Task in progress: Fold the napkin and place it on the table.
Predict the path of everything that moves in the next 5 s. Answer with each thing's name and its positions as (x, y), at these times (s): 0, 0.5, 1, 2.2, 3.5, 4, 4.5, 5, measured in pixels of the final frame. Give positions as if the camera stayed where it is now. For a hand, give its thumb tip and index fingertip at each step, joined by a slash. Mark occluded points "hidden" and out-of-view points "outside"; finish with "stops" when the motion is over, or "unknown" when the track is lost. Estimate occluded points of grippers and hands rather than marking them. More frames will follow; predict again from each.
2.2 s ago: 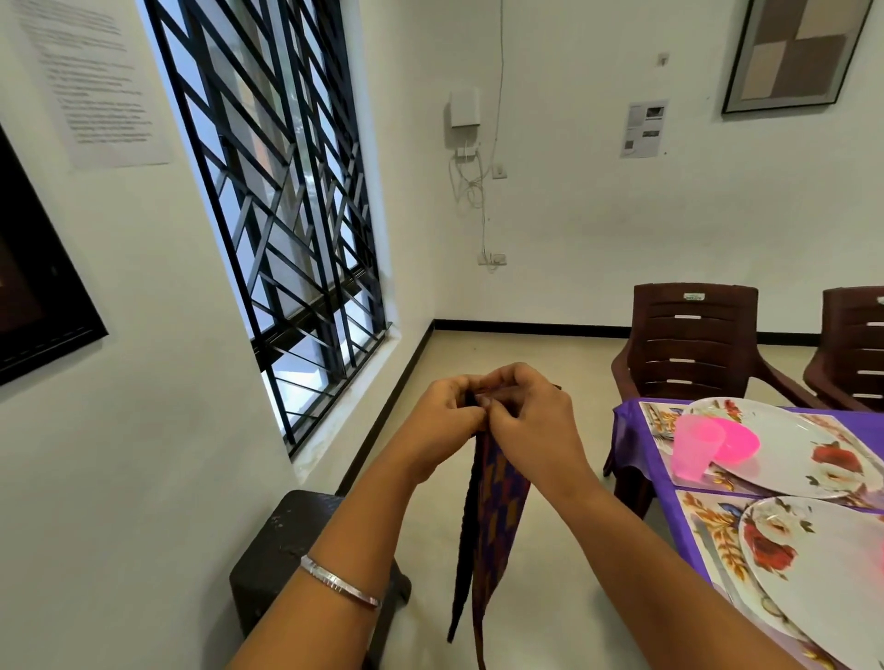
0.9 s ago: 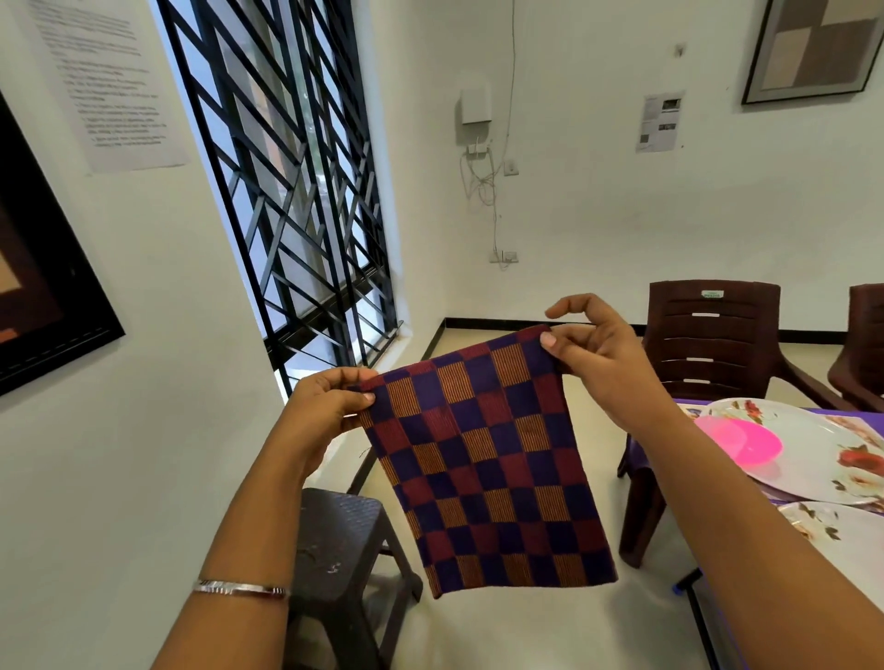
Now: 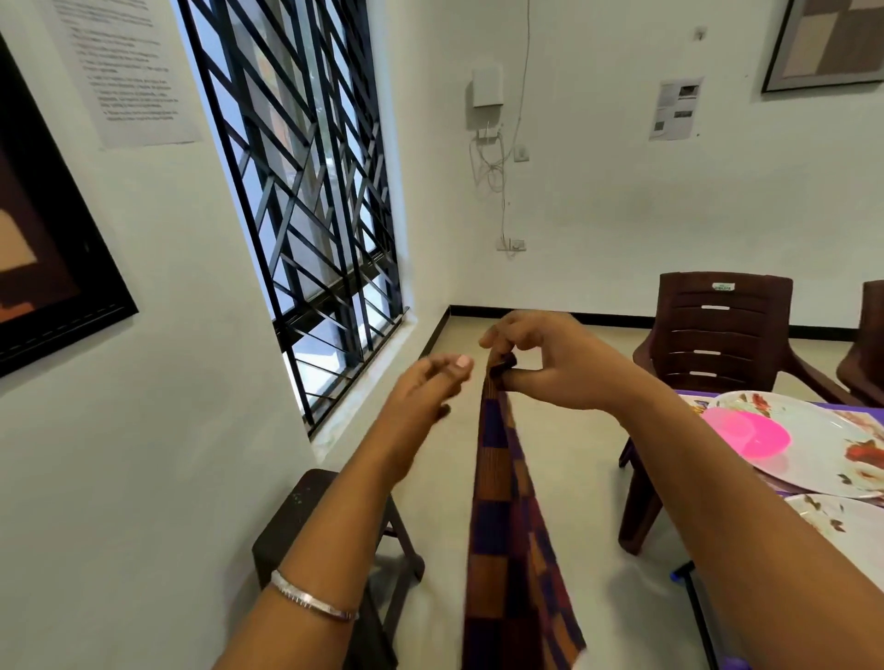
purple and orange checkered napkin: (511, 539) (504, 486) (450, 533) (492, 416) (471, 440) (496, 436) (498, 418) (505, 416)
left hand: (475, 358)/(471, 361) (511, 416)/(497, 407) (498, 415)/(481, 399) (414, 370)/(408, 358) (467, 379)/(486, 378) (501, 391)/(507, 379) (461, 409)/(493, 371) (461, 405)/(494, 381)
right hand: (496, 377)/(488, 369) (524, 361)/(512, 351) (498, 416)/(492, 395) (583, 334)/(582, 323) (476, 387)/(469, 381) (487, 369)/(483, 371) (487, 376)/(505, 353) (489, 377)/(507, 354)

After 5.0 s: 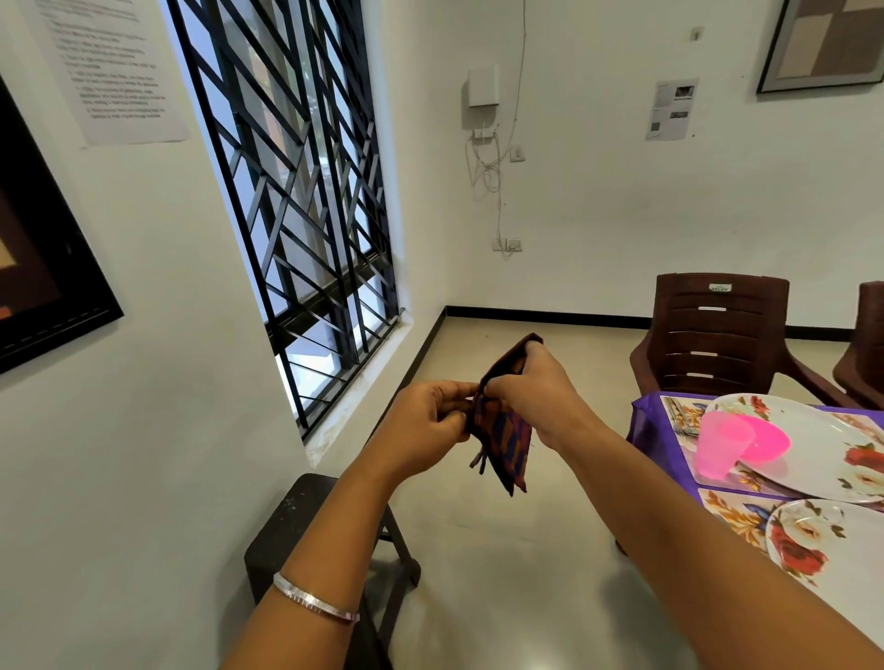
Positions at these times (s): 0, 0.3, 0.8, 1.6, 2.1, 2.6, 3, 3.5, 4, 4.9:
purple and orange checkered napkin: (503, 426) (507, 433) (480, 429) (493, 460) (489, 463) (569, 527) (547, 610) (538, 597) (569, 629) (539, 476)
left hand: (456, 414)/(490, 389) (451, 411)/(475, 397) (445, 399)/(454, 397) (471, 391)/(465, 390) (470, 338)/(476, 346) (474, 476)/(542, 521) (508, 584)/(507, 563) (481, 593)/(486, 556) (490, 589)/(507, 578) (517, 466)/(500, 444)
right hand: (486, 385)/(504, 361) (491, 388)/(507, 357) (472, 364)/(490, 365) (473, 378)/(477, 345) (514, 457)/(492, 434) (578, 492)/(557, 469) (572, 577)/(557, 560) (582, 574)/(563, 560) (617, 581)/(622, 598) (570, 490)/(571, 467)

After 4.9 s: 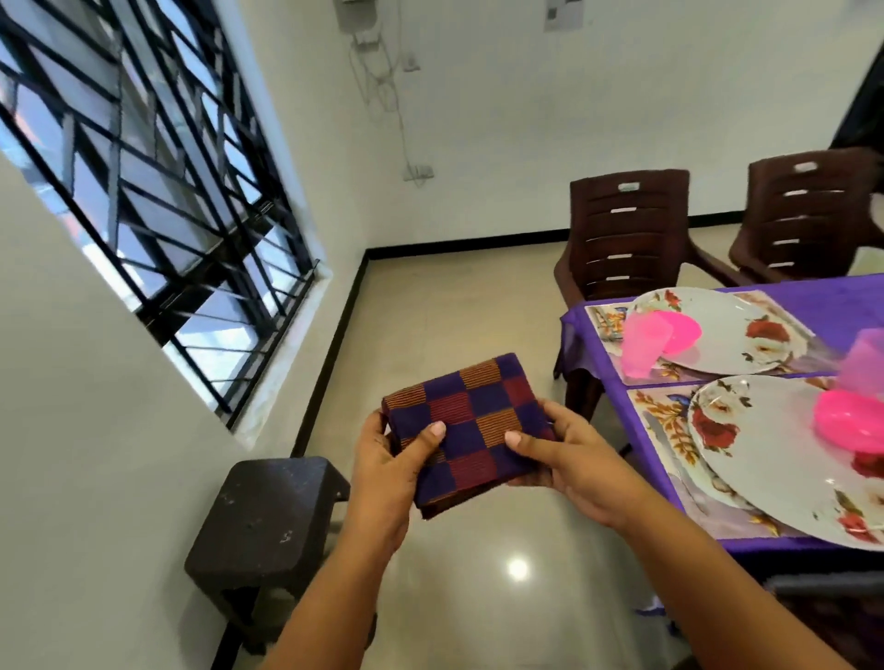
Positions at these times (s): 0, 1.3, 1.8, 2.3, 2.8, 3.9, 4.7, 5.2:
purple and orange checkered napkin: (466, 431) (737, 309) (793, 267) (822, 287) (819, 296) stops
left hand: (441, 425)/(420, 402) (715, 288)/(717, 290) (753, 273)/(774, 248) (781, 280)/(803, 273) (785, 286)/(794, 280) outside outside outside
right hand: (501, 439)/(501, 410) (735, 343)/(800, 273) (770, 287)/(835, 262) (802, 296)/(852, 289) (808, 303)/(850, 305) outside outside outside

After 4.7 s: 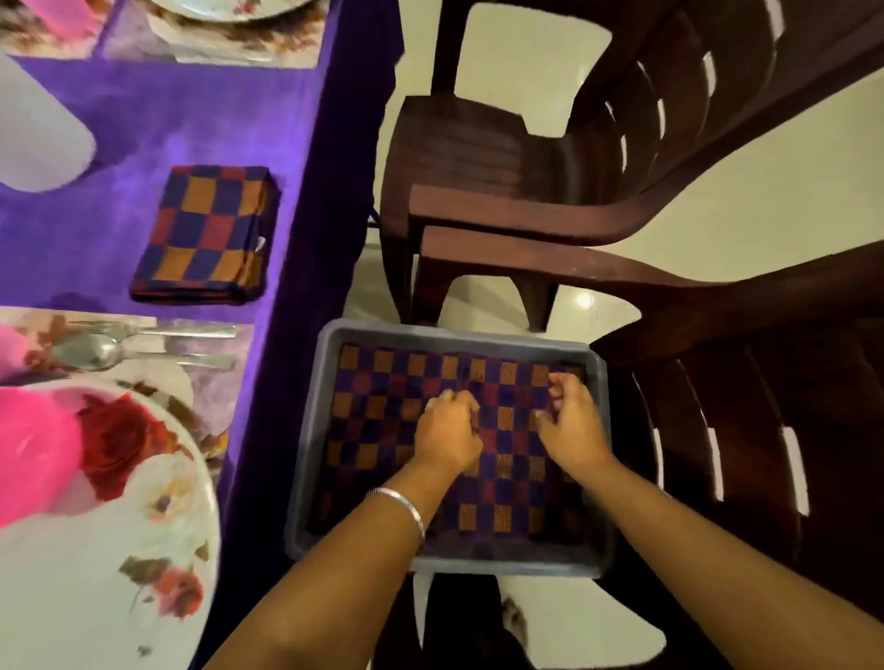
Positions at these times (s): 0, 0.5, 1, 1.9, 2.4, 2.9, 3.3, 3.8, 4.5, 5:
left hand: (471, 433)/(475, 409) (433, 437)/(455, 390) (458, 454)/(456, 395) unknown
right hand: (543, 412)/(549, 382) (563, 389)/(562, 374) (540, 408)/(552, 396) unknown

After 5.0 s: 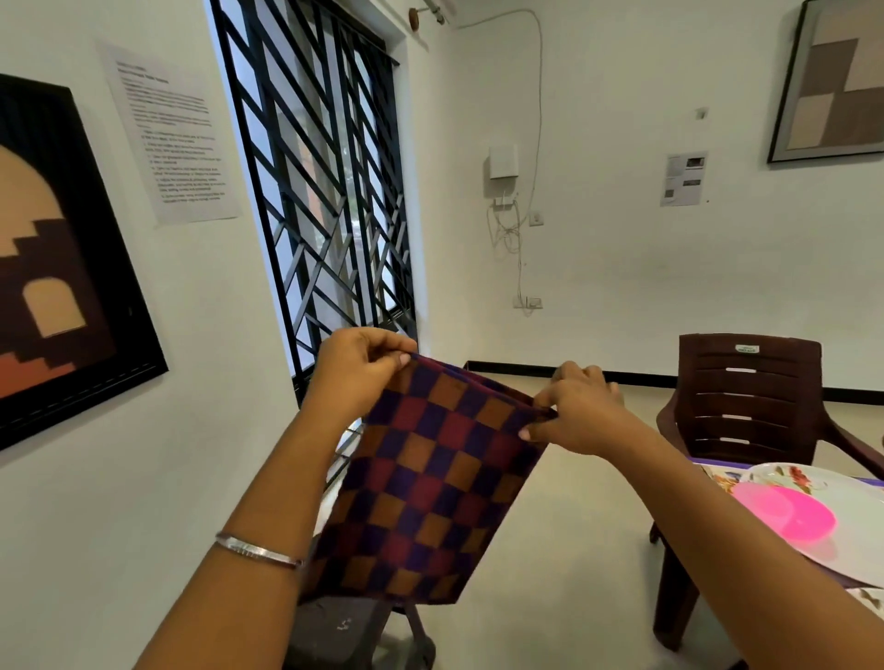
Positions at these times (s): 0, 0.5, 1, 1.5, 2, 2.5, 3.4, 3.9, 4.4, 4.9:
purple and orange checkered napkin: (421, 483) (463, 454) (438, 499) (468, 556) (480, 449) (487, 487) (487, 536) (472, 506) (472, 481) (463, 464)
left hand: (403, 353)/(415, 344) (355, 356)/(370, 346) (351, 371)/(362, 361) (501, 440)/(479, 386) (379, 466)/(385, 458) (376, 408)/(372, 406) (482, 442)/(498, 418) (441, 417)/(458, 407) (404, 382)/(418, 382) (430, 385)/(433, 380)
right hand: (515, 428)/(524, 417) (515, 354)/(529, 335) (491, 396)/(458, 395) (456, 379)/(452, 376) (567, 339)/(564, 340) (577, 386)/(589, 380) (492, 446)/(481, 416) (511, 464)/(540, 409) (514, 444)/(502, 421) (509, 467)/(495, 414)

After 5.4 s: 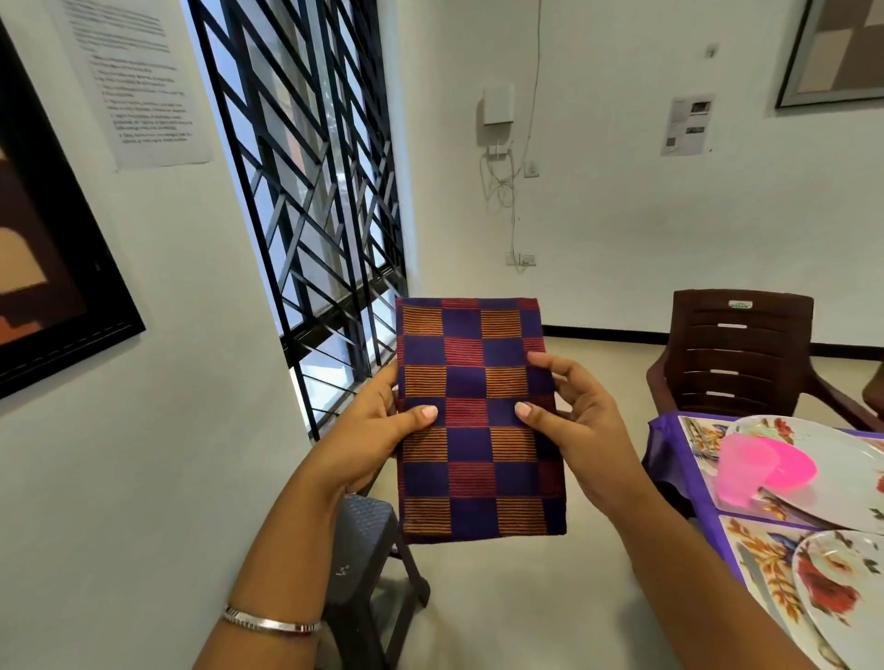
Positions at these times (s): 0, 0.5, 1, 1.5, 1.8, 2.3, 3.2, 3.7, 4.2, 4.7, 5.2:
purple and orange checkered napkin: (475, 417) (482, 442) (470, 441) (471, 422) (477, 421) (530, 384) (578, 268) (597, 241) (677, 221) (758, 229) (872, 236)
left hand: (439, 405)/(440, 361) (427, 393)/(440, 383) (420, 404)/(420, 379) (412, 373)/(386, 394) (423, 361)/(419, 346) (502, 393)/(498, 366) (561, 263)/(559, 266) (594, 233)/(596, 236) (681, 209)/(682, 211) (760, 223)/(766, 224) (861, 232)/outside
right hand: (521, 402)/(529, 359) (549, 389)/(535, 380) (545, 403)/(554, 419) (498, 414)/(500, 375) (501, 435)/(495, 396) (539, 387)/(550, 366) (585, 274)/(590, 269) (612, 228)/(626, 222) (681, 214)/(687, 218) (766, 225)/(770, 227) (878, 234)/outside

